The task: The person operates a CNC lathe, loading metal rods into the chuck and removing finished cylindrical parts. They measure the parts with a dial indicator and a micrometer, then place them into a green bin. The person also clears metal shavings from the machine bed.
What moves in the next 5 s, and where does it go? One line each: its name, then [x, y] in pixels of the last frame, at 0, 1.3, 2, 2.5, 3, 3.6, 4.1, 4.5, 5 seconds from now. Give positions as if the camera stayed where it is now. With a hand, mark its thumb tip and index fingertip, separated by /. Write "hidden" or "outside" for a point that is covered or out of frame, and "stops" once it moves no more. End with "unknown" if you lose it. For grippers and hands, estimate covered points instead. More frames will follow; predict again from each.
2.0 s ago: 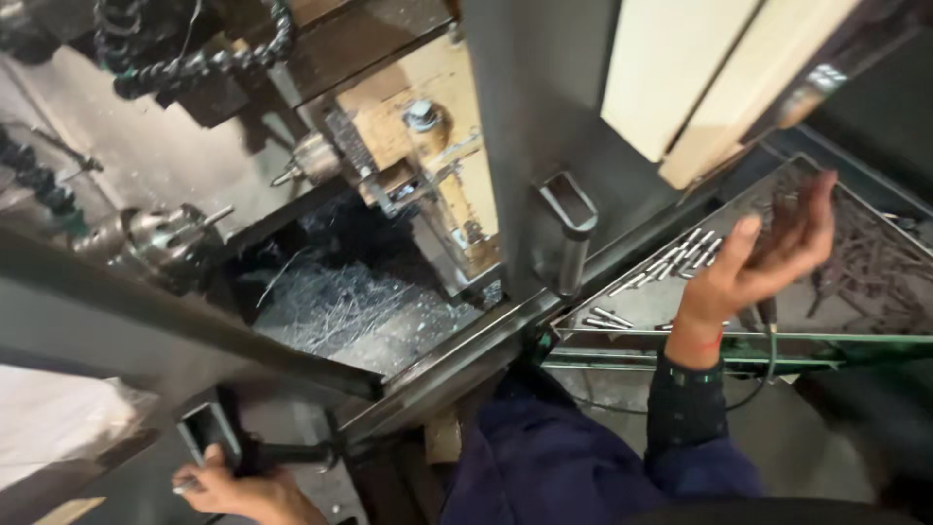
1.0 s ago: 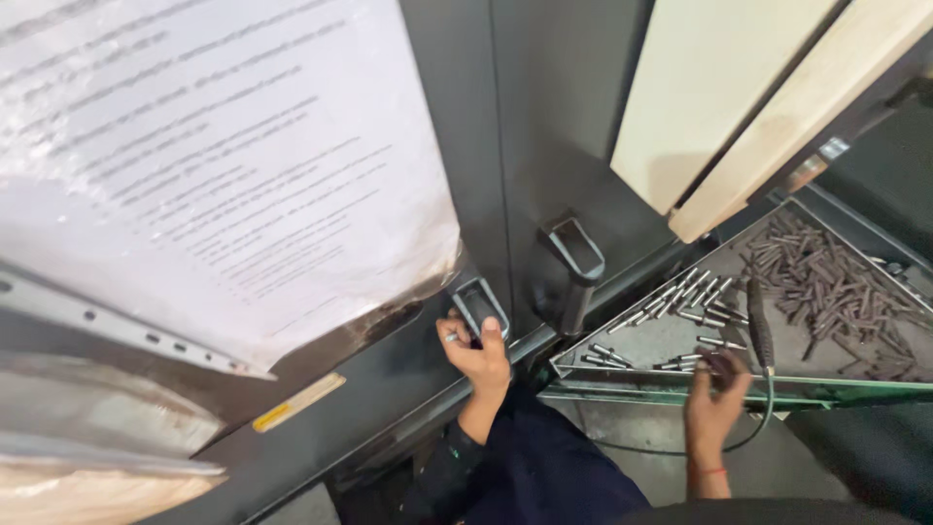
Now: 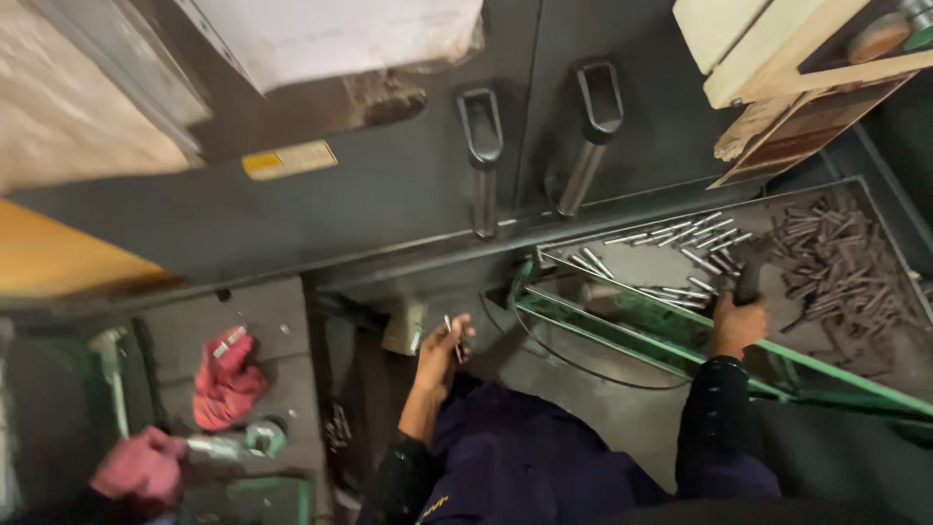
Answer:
shiny machined pin with collar: [453, 338] [452, 329] [447, 344] [324, 454] [218, 500] hidden hidden hidden hidden
black air blow gun with hose: [749, 277] [564, 432] [618, 366] hidden hidden hidden [757, 297] stops
left hand: [457, 322]/[468, 316] [440, 311]/[459, 304] [449, 335]/[452, 320] [342, 443]/[325, 447] [250, 478]/[222, 484] [572, 373]/[564, 339] outside/[871, 518] outside outside
right hand: [718, 267]/[765, 284] [578, 438]/[574, 400] [613, 366]/[630, 340] [689, 231]/[738, 214] unknown

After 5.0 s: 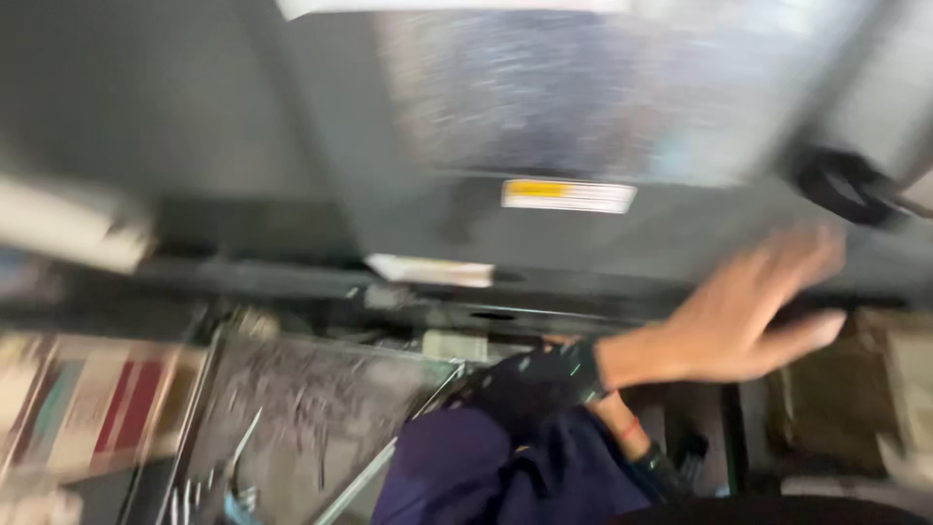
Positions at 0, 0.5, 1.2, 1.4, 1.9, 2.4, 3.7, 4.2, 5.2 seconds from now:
sliding lathe door with window: [569, 117] [569, 117] [569, 117] [569, 117] [566, 61] [479, 35] [279, 48] stops
dark raw metal rod: hidden hidden hidden hidden [718, 438] [826, 286] [657, 199] [671, 191] outside
dark machined cylindrical part: hidden hidden hidden hidden hidden hidden outside [619, 3] [192, 145]
left hand: [823, 325]/[810, 250] [413, 460]/[405, 450] [461, 322]/[453, 302] [644, 263]/[633, 213] outside/[908, 165] [655, 140]/[616, 179] [568, 4]/outside outside [164, 127]/[193, 166]
right hand: [557, 360]/[556, 344] [381, 369]/[365, 368] [393, 391]/[375, 391] [488, 357]/[477, 339] [688, 436]/[711, 424] [779, 306]/[819, 298] [626, 234]/[634, 212] [637, 227]/[646, 206] [609, 27]/[611, 16]

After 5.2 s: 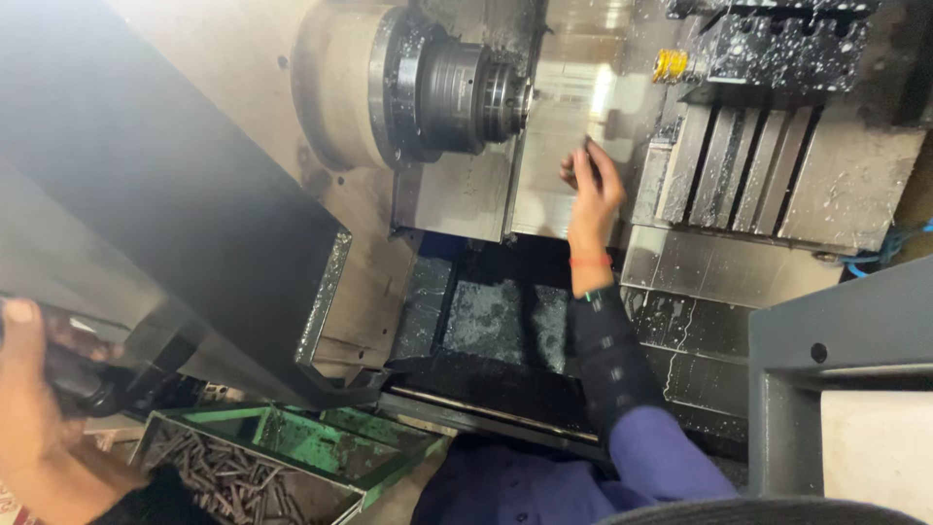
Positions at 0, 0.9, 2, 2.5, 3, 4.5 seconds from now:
sliding lathe door with window: [131, 241] [131, 241] [131, 241] [131, 241] [131, 241] [456, 232]
dark raw metal rod: [588, 147] [534, 109] [533, 109] [533, 109] [533, 109] hidden
dark machined cylindrical part: [66, 321] [32, 312] [67, 332] hidden hidden [500, 341]
left hand: [27, 314]/[68, 338] [50, 311]/[82, 359] [71, 333]/[85, 369] unknown
right hand: [577, 158]/[583, 145] [541, 124]/[544, 107] unknown

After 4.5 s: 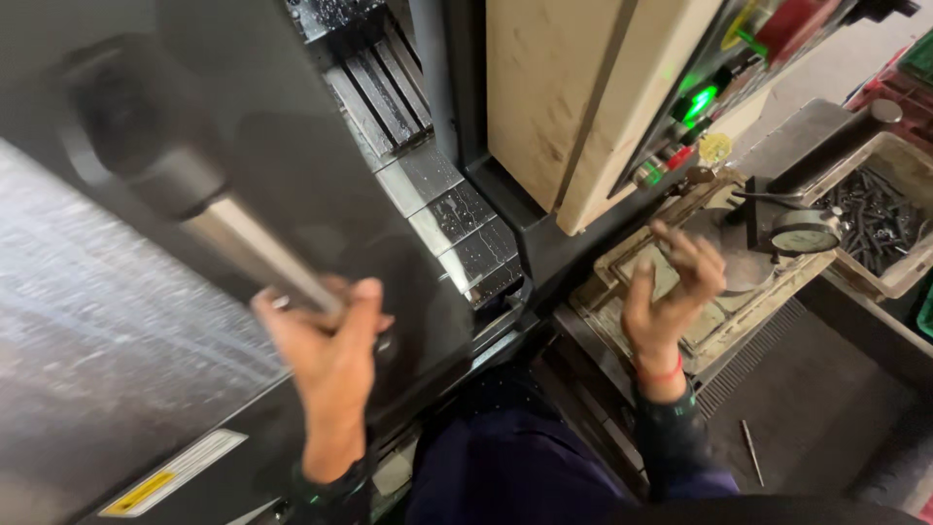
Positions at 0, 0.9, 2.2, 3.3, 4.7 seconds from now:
sliding lathe door with window: [175, 262] [262, 342] stops
dark machined cylindrical part: [281, 303] [434, 213] outside outside outside
left hand: [364, 278]/[301, 271] [481, 195]/[432, 197] outside outside outside
right hand: [646, 259]/[677, 254] [480, 385]/[467, 375] outside outside outside

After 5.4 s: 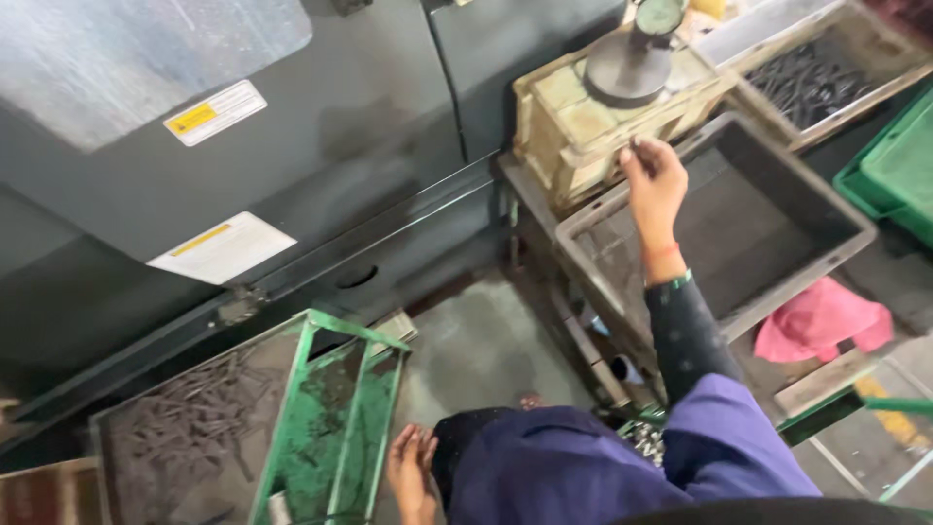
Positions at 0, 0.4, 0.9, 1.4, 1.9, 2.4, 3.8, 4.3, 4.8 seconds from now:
dark machined cylindrical part: [636, 149] [640, 72] [642, 70] [644, 68] [642, 66] [515, 305] [544, 335] [537, 339] [540, 354]
long thin steel gauge pin: hidden [640, 279] [640, 279] [640, 279] [640, 279] [640, 279] [572, 298] [612, 288] [645, 262]
left hand: [413, 434]/[410, 423] [433, 437]/[428, 429] [436, 433]/[431, 424] [434, 433]/[428, 426] [437, 427]/[432, 418] [479, 349]/[496, 338] [549, 337]/[549, 321] [537, 343]/[540, 330] [550, 355]/[551, 343]
right hand: [626, 153]/[635, 142] [630, 77]/[637, 64] [633, 72]/[640, 60] [633, 72]/[640, 61] [634, 72]/[639, 60] [525, 311]/[517, 299] [580, 294]/[584, 265] [632, 285]/[646, 258] [670, 274]/[670, 264]

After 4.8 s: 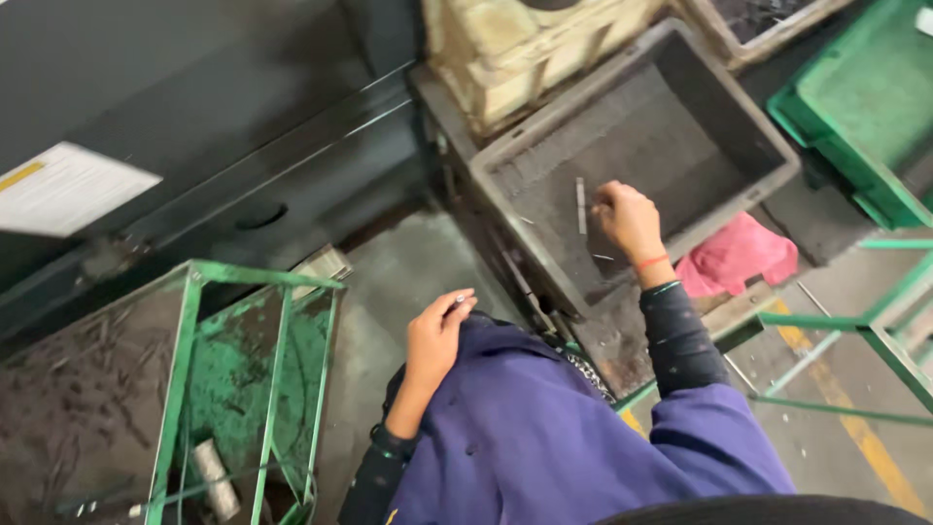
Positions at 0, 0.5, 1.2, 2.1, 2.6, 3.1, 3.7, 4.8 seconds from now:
dark machined cylindrical part: [455, 303] [455, 302] [449, 300] [459, 286] [457, 285] [421, 278] [426, 280] [441, 281]
short steel gauge pin: [525, 220] [525, 220] [529, 205] [502, 229] [448, 283] [435, 295] [424, 295] [425, 307]
left hand: [465, 304]/[467, 291] [466, 301]/[468, 288] [461, 298]/[462, 285] [467, 286]/[469, 271] [457, 293]/[460, 275] [417, 269]/[435, 262] stops
right hand: [598, 210]/[599, 199] [588, 258]/[596, 251] [536, 220]/[535, 211] [523, 231]/[514, 224] [486, 275]/[472, 271] [469, 283]/[468, 279] [453, 295]/[457, 288] [460, 291]/[463, 292]

